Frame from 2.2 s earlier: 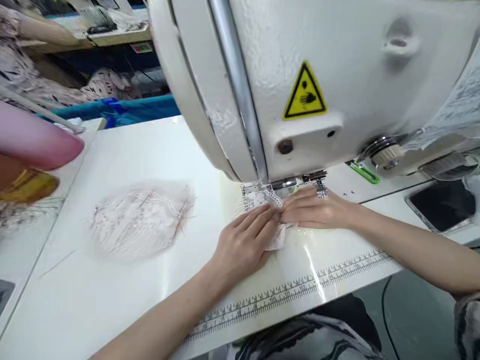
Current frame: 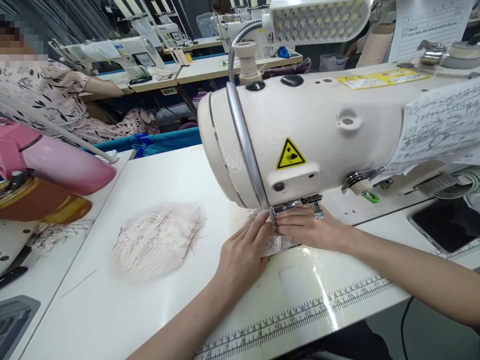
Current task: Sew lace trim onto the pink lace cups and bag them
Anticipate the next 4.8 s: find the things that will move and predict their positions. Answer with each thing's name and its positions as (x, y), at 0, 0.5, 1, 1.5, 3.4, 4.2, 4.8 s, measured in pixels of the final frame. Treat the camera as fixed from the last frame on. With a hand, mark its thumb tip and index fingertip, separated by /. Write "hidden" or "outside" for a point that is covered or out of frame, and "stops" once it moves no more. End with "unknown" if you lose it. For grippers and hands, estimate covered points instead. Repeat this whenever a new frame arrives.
pink lace cup: (269, 230) (269, 230) (266, 227) (263, 225) (266, 223) (263, 221) (258, 218)
left hand: (256, 243)/(273, 228) (272, 243)/(279, 222) (272, 241)/(279, 219) (265, 242)/(278, 224) (272, 241)/(281, 224) (265, 235)/(276, 222) (267, 235)/(275, 219)
right hand: (287, 227)/(277, 232) (292, 218)/(285, 227) (296, 213)/(288, 225) (293, 217)/(282, 218) (293, 213)/(285, 220) (286, 226)/(276, 232) (292, 221)/(279, 227)

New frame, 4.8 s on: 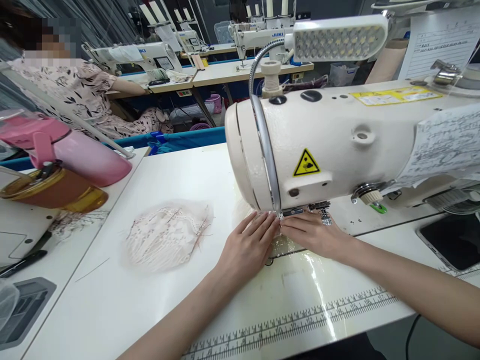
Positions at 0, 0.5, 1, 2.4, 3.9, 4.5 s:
pink lace cup: (264, 220) (264, 220) (263, 218) (252, 216) hidden hidden
pink lace cup: (167, 235) (167, 235) (167, 235) (167, 235) (279, 238) (286, 260)
left hand: (272, 238)/(281, 223) (275, 239)/(284, 222) (276, 237)/(283, 217) (276, 237)/(280, 216) (304, 288)/(314, 262) (287, 249)/(293, 229)

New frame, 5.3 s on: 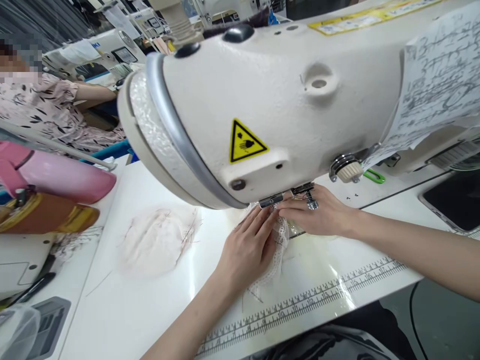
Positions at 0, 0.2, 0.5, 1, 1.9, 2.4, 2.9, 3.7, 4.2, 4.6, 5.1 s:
pink lace cup: (274, 248) (275, 247) (274, 247) (272, 243) (262, 235) (257, 223) (255, 220) (264, 222) (267, 221) (263, 220) (260, 221)
left hand: (272, 235)/(279, 211) (271, 234)/(277, 208) (271, 231)/(278, 207) (270, 231)/(276, 207) (279, 293)/(272, 248) (258, 250)/(256, 239) (259, 232)/(271, 230) (257, 239)/(276, 212) (267, 233)/(276, 209) (270, 230)/(277, 207) (259, 232)/(273, 211)

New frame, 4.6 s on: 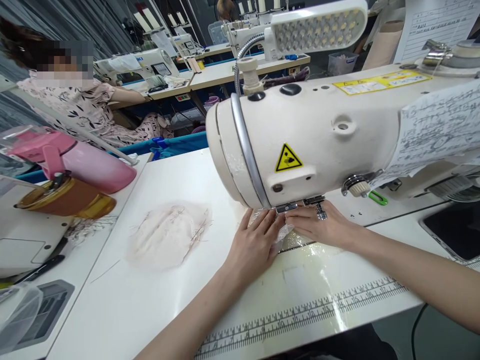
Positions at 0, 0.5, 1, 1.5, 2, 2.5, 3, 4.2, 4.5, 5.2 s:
pink lace cup: (271, 226) (269, 227) (263, 224) (260, 219) (263, 219) (260, 217) (260, 216) (258, 223) stops
left hand: (277, 237)/(285, 216) (267, 238)/(281, 219) (273, 237)/(280, 219) (276, 241)/(280, 218) (277, 241)/(281, 217) (271, 238)/(280, 233) (263, 235)/(275, 230) (273, 251)/(281, 220) (269, 247)/(280, 219) (277, 247)/(281, 217)

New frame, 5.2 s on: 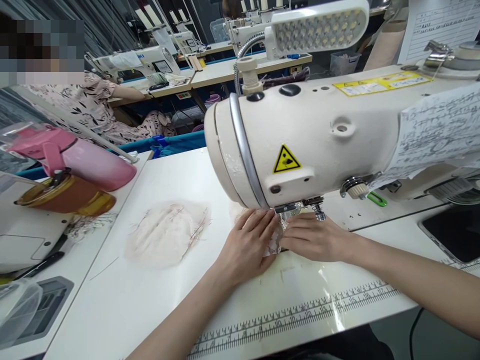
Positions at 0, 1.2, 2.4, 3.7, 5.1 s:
pink lace cup: (259, 224) (252, 220) (249, 217) (246, 212) (249, 214)
left hand: (275, 247)/(280, 217) (279, 243)/(285, 234) (273, 234)/(278, 220) (276, 233)/(278, 217) (275, 232)/(277, 212)
right hand: (291, 235)/(286, 244) (293, 222)/(294, 228) (296, 219)/(284, 223) unknown

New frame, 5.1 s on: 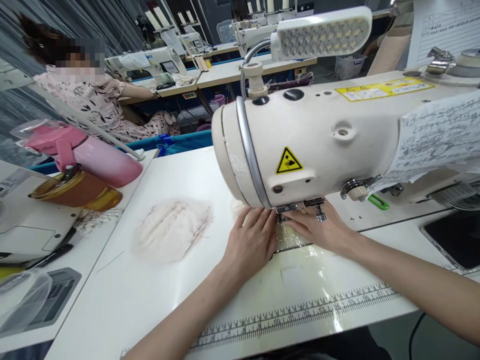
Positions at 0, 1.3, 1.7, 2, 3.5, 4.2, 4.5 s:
pink lace cup: (251, 213) (241, 210) stops
pink lace cup: (173, 229) (169, 231) (170, 231) (131, 232) (277, 260) stops
left hand: (276, 231)/(278, 211) (189, 245)/(193, 236) (186, 240)/(188, 238) (103, 226)/(100, 224) (289, 248)/(285, 217) stops
right hand: (289, 221)/(284, 211) (295, 213)/(294, 210) stops

